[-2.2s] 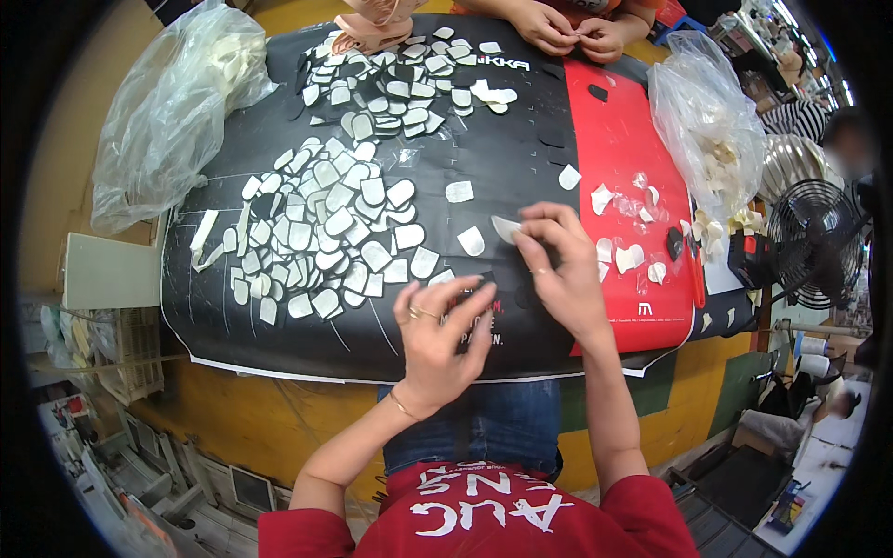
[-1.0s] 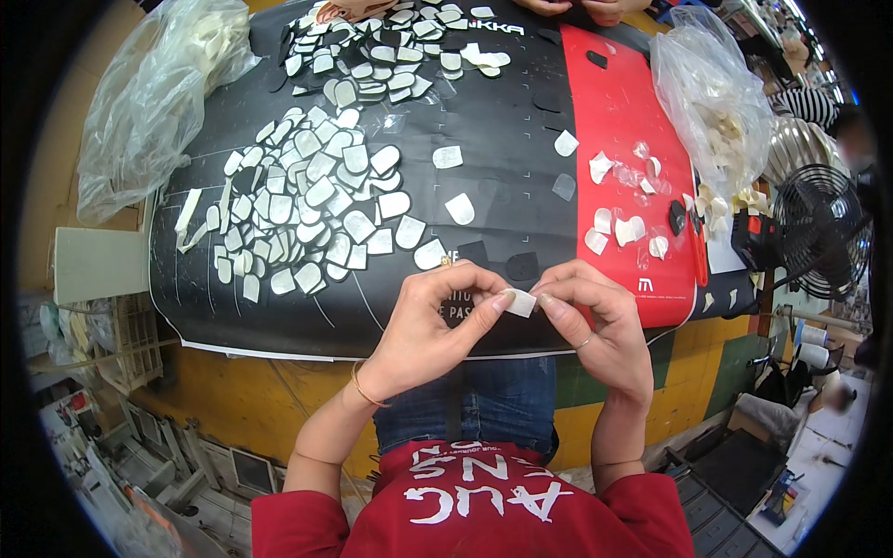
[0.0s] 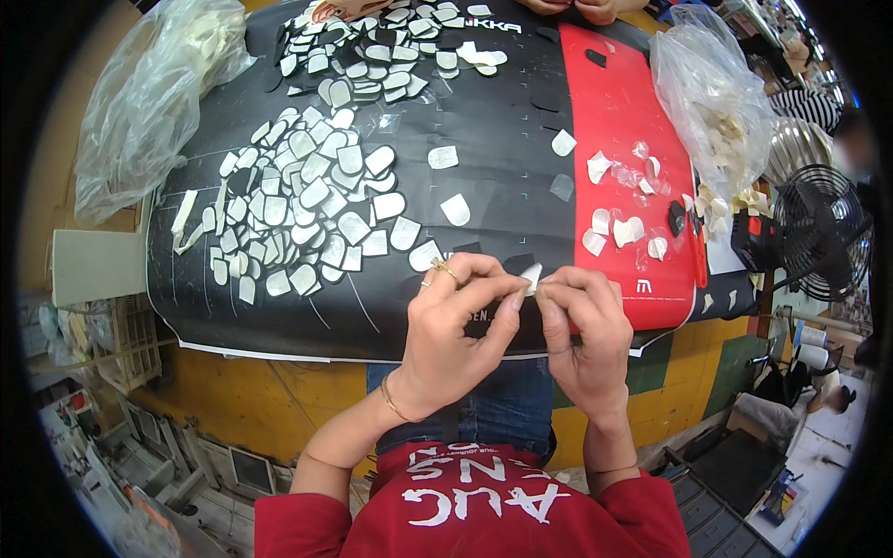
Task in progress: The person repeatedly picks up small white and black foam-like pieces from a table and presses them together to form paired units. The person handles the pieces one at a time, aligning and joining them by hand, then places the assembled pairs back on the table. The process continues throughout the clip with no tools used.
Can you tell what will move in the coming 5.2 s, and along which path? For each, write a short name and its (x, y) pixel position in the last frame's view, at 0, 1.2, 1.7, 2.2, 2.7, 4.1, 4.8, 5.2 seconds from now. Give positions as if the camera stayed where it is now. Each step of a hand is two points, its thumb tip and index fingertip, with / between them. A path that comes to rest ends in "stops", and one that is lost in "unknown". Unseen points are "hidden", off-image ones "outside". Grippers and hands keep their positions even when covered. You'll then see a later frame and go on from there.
white rounded adhesive piece: (532, 278) (532, 280) (525, 313) (517, 314) (529, 301) (523, 271) (518, 290) (503, 316)
black rounded foam piece: (518, 264) (518, 264) (518, 264) (518, 264) (518, 264) (515, 280) (518, 290) (503, 320)
left hand: (510, 298)/(515, 283) (499, 289)/(506, 275) (501, 324)/(496, 339) (506, 314)/(521, 280) (484, 312)/(493, 275) (496, 309)/(500, 276) (504, 315)/(500, 290) (492, 325)/(479, 315)
right hand: (541, 301)/(543, 287) (541, 301)/(541, 288) (543, 341)/(535, 321) (520, 344)/(534, 289) (538, 298)/(535, 288) (524, 274)/(534, 262) (548, 259)/(568, 249) (511, 242)/(522, 228)

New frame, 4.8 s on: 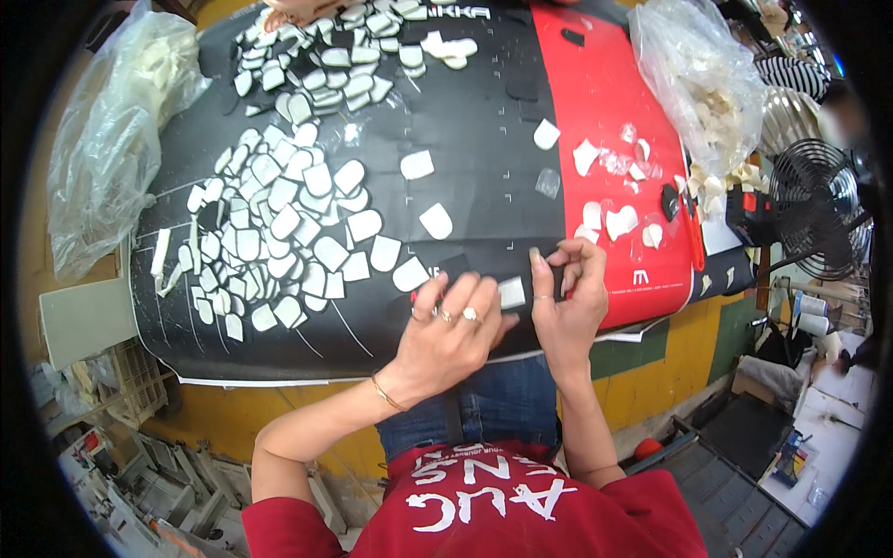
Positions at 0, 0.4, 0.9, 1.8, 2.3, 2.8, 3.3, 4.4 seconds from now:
white rounded adhesive piece: (511, 293) (497, 322) hidden hidden hidden hidden hidden hidden
white rounded adhesive piece: (416, 165) (416, 165) (413, 167) (510, 363) (538, 313) (505, 304) (500, 302) (499, 296)
black rounded foam piece: (511, 296) (498, 329) hidden hidden hidden hidden hidden hidden
black rounded foam piece: (453, 266) (453, 266) (453, 266) (453, 266) (477, 286) (499, 304) (497, 304) (498, 296)
white-on-black paired foam piece: (410, 275) (410, 275) (410, 275) (410, 275) (445, 260) stops
left hand: (499, 320)/(492, 296) (487, 332)/(472, 324) (345, 281)/(330, 267) (480, 365)/(494, 361) (498, 327)/(507, 288) (492, 339)/(484, 316) (491, 340)/(485, 315) (499, 342)/(492, 306)
right hand: (539, 258)/(559, 246) (498, 247)/(509, 230) (419, 164)/(436, 130) (531, 340)/(509, 328) (550, 301)/(548, 293) (514, 289)/(516, 282) (507, 289)/(513, 282) (502, 281)/(510, 273)

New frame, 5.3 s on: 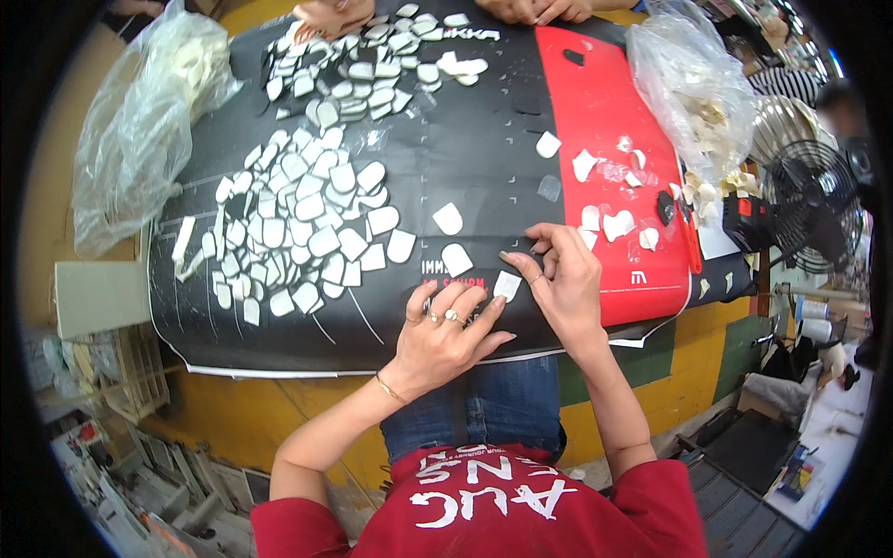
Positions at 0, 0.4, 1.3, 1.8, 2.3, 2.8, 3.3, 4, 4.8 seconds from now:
white rounded adhesive piece: (507, 286) (494, 304) hidden hidden hidden hidden hidden hidden hidden
white rounded adhesive piece: (590, 218) (590, 218) (563, 293) (540, 345) (563, 245) (562, 255) (555, 258) (543, 287) (518, 258)
black rounded foam piece: (507, 289) (497, 310) hidden hidden hidden hidden hidden hidden hidden
black rounded foam piece: hidden hidden hidden hidden (508, 117) (488, 167) (514, 275) (512, 253) (511, 267)
left hand: (500, 333)/(495, 304) (484, 322)/(481, 319) (493, 312)/(490, 279) (531, 345)/(540, 331) (512, 127)/(510, 110) (501, 142)/(495, 145) (495, 291)/(501, 264) (488, 269)/(495, 251) (494, 302)/(500, 276)
right hand: (506, 263)/(528, 238) (522, 249)/(534, 247) (563, 271)/(567, 260) (548, 356)/(561, 320) (572, 250)/(565, 247) (572, 257)/(569, 251) (573, 258)/(564, 250) (554, 283)/(553, 277) (523, 250)/(522, 248)

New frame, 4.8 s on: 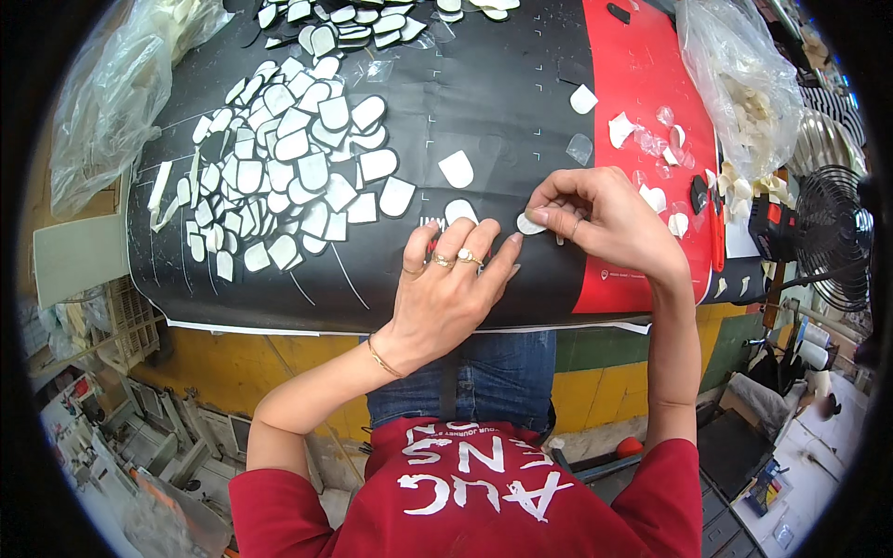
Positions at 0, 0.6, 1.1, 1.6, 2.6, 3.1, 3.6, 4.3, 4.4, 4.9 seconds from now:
black rounded foam piece: (699, 194) (699, 194) (699, 194) (699, 194) (690, 187) (694, 176) (673, 191) (610, 233) (592, 237) (544, 238)
black rounded foam piece: hidden hidden hidden hidden hidden hidden (553, 58) (516, 69) stops
left hand: (500, 269)/(510, 241) (498, 270)/(508, 243) (494, 266)/(511, 235) (490, 265)/(512, 233) (403, 217)/(397, 217) (413, 240)/(411, 221) (545, 67)/(540, 52) (561, 200)/(587, 214) (552, 214)/(582, 219) (527, 238)/(541, 225)
right hand: (540, 215)/(539, 212) (539, 215)/(536, 210) (534, 220)/(543, 213) (533, 208)/(556, 198) (667, 190)/(685, 178) (690, 181)/(691, 172) (687, 189)/(694, 164) (603, 263)/(622, 252) (575, 280)/(587, 268) (624, 251)/(638, 226)

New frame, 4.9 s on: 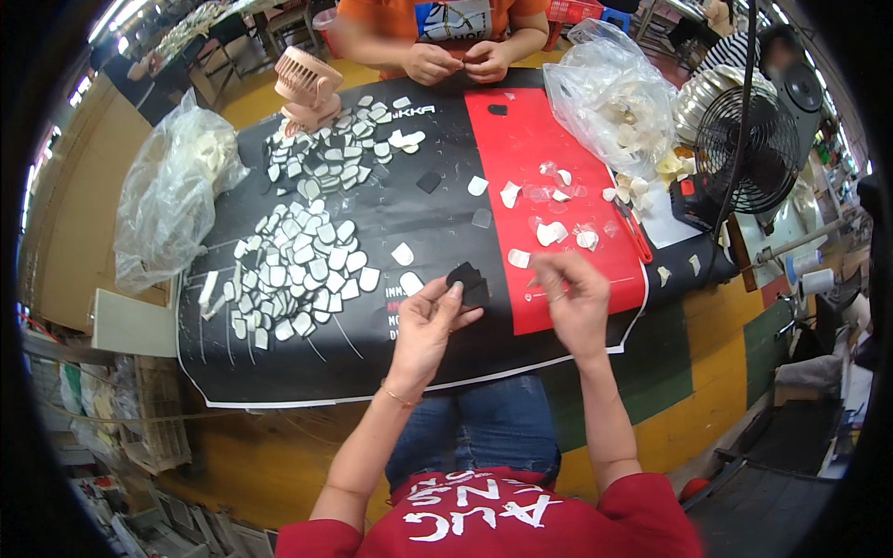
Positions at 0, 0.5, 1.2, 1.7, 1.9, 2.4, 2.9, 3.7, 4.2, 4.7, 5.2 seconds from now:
white rounded adhesive piece: (402, 254) (402, 254) (402, 254) (402, 254) (402, 254) (403, 255) (435, 299) (485, 342) (484, 340) (483, 335) (470, 346)
black rounded foam piece: (467, 282) (439, 288) (397, 298) hidden hidden hidden (459, 283) stops
black rounded foam piece: hidden hidden hidden (446, 302) (449, 246) (445, 244) stops
left hand: (458, 287)/(471, 279) (458, 324)/(470, 290) (401, 314)/(393, 275) (440, 333)/(438, 295) (460, 316)/(465, 289) (472, 329)/(462, 302) (432, 331)/(424, 307) (473, 358)/(481, 346) (470, 357)/(478, 345) (468, 355)/(473, 343) (469, 358)/(468, 348)
right hand: (533, 273)/(540, 253) (482, 323)/(489, 320) (485, 273)/(502, 267) (462, 293)/(463, 287) (466, 231)/(467, 222) (422, 250)/(409, 219) (457, 312)/(440, 302) (493, 338)/(498, 327) (492, 338)/(497, 327) (486, 335)/(495, 318) (472, 350)/(477, 336)

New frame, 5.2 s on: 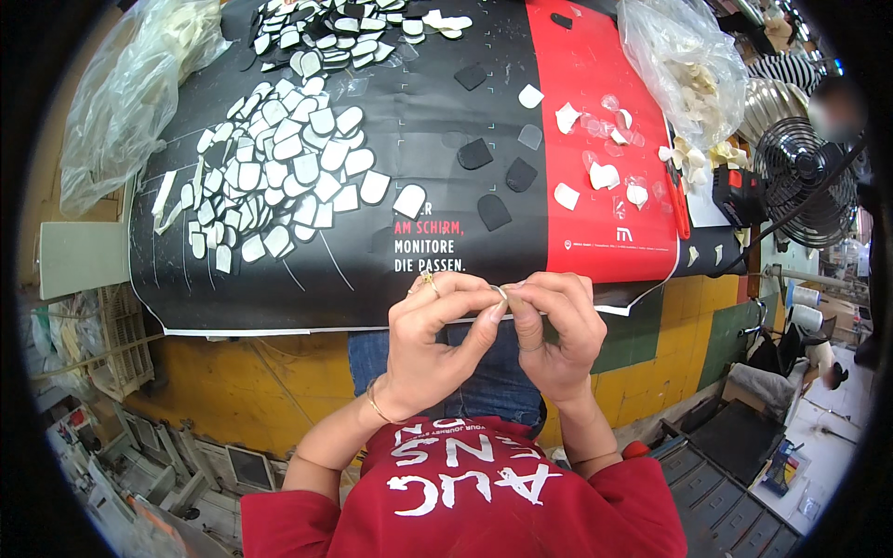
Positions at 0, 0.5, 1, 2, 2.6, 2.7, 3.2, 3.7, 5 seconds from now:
white rounded adhesive piece: (501, 299) (505, 263) (527, 270) (486, 228) (478, 229) (478, 228) (477, 227) (479, 226) (459, 247)
black rounded foam piece: (494, 212) (494, 212) (494, 212) (472, 237) (469, 235) (470, 235) (473, 230) (476, 225) (458, 251)
left hand: (495, 311)/(497, 300) (477, 290)/(487, 277) (475, 281)/(494, 261) (456, 264)/(456, 239) (464, 268)/(456, 243) (464, 269)/(457, 242) (465, 267)/(461, 239) (466, 267)/(461, 237) (449, 263)/(442, 248)
right hand: (502, 303)/(512, 287) (640, 193)/(650, 191) (527, 277)/(520, 234) (489, 231)/(490, 212) (483, 229)/(490, 227) (483, 228)/(489, 226) (480, 224)/(489, 223) (487, 222)/(518, 178) (485, 233)/(485, 213)

